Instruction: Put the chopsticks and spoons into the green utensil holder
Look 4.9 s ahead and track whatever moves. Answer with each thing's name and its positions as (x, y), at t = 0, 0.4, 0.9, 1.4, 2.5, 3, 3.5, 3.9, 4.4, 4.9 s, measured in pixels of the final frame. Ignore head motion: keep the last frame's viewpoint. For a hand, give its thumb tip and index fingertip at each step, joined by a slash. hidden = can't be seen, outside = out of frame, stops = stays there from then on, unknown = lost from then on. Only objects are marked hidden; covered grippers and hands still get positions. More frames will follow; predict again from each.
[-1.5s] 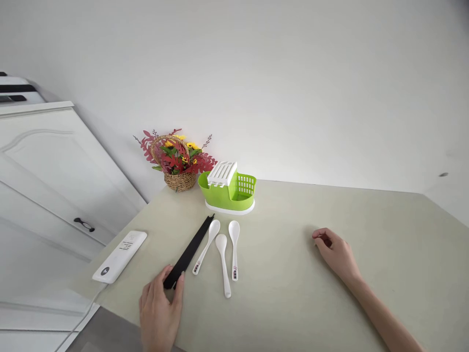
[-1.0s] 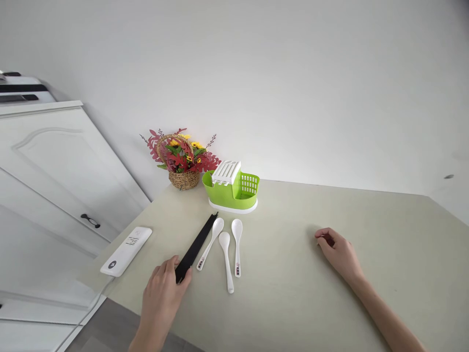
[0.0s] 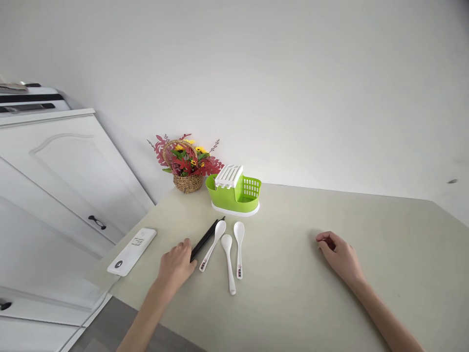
bunch of black chopsticks: (199, 247) (194, 244) (217, 244) (273, 264) (289, 265) (290, 267) (287, 275) stops
left hand: (187, 260)/(189, 253) (186, 254)/(187, 256) (209, 261)/(212, 265) (261, 284)/(265, 276) (275, 281)/(279, 278) (283, 279)/(282, 276) (278, 296)/(277, 274) (266, 294)/(265, 277) (229, 261)/(215, 242) (229, 253)/(211, 236)
right hand: (322, 244)/(318, 243) (322, 244)/(318, 243) (322, 244)/(318, 243) (321, 241)/(317, 241) (322, 235)/(317, 236) stops

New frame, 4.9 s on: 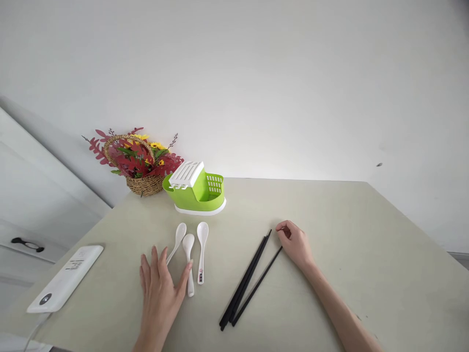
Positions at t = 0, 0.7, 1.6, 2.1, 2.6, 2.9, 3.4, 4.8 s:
three white spoons: (189, 254) (190, 251) (188, 248) (188, 250) (188, 252) (188, 252) (202, 252) (278, 279)
left hand: (188, 266)/(167, 250) (201, 255)/(183, 237) (194, 258)/(179, 257) (190, 261)/(182, 267) (192, 264)/(183, 276) (190, 265)/(185, 271) (205, 267)/(202, 269) (276, 293)/(272, 295)
right hand: (280, 232)/(277, 233) (280, 232)/(277, 233) (280, 231)/(277, 233) (280, 232)/(277, 233) (280, 232)/(277, 233) (280, 231)/(277, 232) (283, 230)/(280, 229) (303, 225)/(301, 223)

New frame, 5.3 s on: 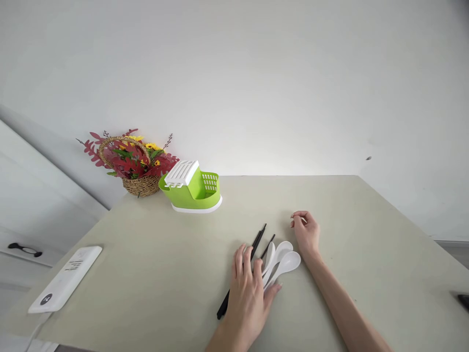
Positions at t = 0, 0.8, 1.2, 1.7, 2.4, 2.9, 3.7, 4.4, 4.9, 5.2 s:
green utensil holder: (191, 189) (191, 190) (199, 189) (253, 189) (272, 195) stops
left hand: (276, 284)/(264, 268) (201, 187)/(192, 177) (205, 186)/(203, 176) (261, 191)/(267, 178) (288, 202)/(297, 187) (230, 203)/(233, 198) (246, 236)/(250, 235) (255, 247)/(253, 240) (253, 254)/(255, 241) (252, 252)/(256, 241)

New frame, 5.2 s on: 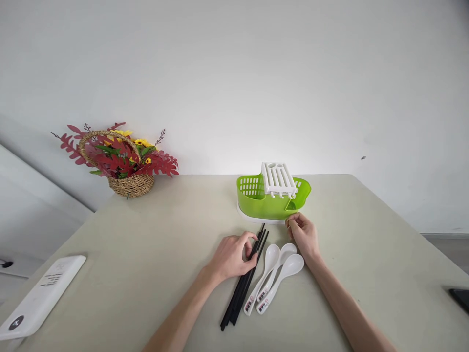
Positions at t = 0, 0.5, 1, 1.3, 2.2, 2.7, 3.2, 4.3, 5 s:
left hand: (254, 255)/(258, 243) (252, 257)/(257, 244) (253, 257)/(256, 243) (253, 256)/(255, 242) (259, 270)/(259, 250) (254, 262)/(260, 249) (253, 263)/(259, 248) (254, 258)/(255, 243) (250, 246)/(246, 237)
right hand: (290, 224)/(289, 224) (288, 225)/(287, 225) (282, 228)/(282, 230) stops

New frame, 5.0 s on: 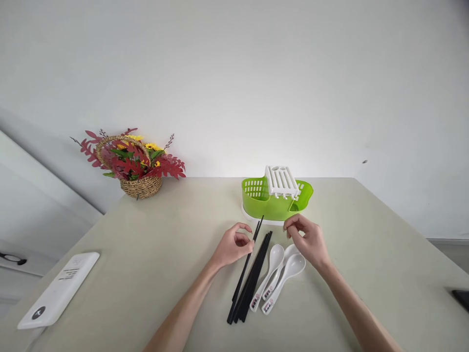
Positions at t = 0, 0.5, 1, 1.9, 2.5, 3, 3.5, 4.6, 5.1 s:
black chopstick: (245, 266) (253, 273) (252, 263) (256, 276) (260, 295) (249, 289) (250, 282) (285, 213) (276, 219)
black chopstick: (246, 263) (271, 297) (304, 323) (319, 316) (266, 317) (246, 321) (244, 319) (281, 221) (279, 220)
left hand: (255, 244)/(251, 235) (256, 242)/(247, 236) (244, 235)/(240, 226) (248, 241)/(257, 233) (255, 254)/(268, 238) (254, 250)/(264, 235) (252, 247)/(264, 237) (248, 233)/(260, 248) (247, 232)/(261, 242)
right hand: (287, 228)/(285, 229) (251, 231)/(258, 228) (282, 275)/(296, 274) (294, 268)/(308, 292) (246, 259)/(262, 281) (240, 263)/(261, 283) (244, 254)/(260, 274) (274, 217)/(285, 238) (265, 224)/(277, 241)

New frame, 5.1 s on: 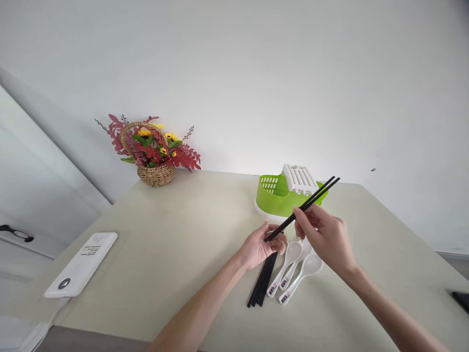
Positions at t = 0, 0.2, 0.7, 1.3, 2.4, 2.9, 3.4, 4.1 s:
black chopstick: (300, 208) (307, 206) (312, 208) (312, 209) (321, 210) (334, 175) (285, 162) (277, 172)
black chopstick: (304, 209) (309, 207) (314, 209) (314, 211) (323, 211) (336, 176) (286, 162) (278, 172)
left hand: (269, 220)/(281, 231) (272, 224)/(290, 233) (277, 229)/(295, 238) (279, 230)/(296, 241) (286, 240)/(295, 253) (263, 217)/(274, 218) (251, 211)/(254, 217) (252, 210)/(254, 216)
right hand: (294, 211)/(303, 228) (302, 206)/(310, 225) (308, 203)/(314, 223) (309, 205)/(315, 224) (340, 191)/(338, 205) (372, 149)/(368, 171) (291, 139)/(299, 152) (279, 154)/(285, 162)

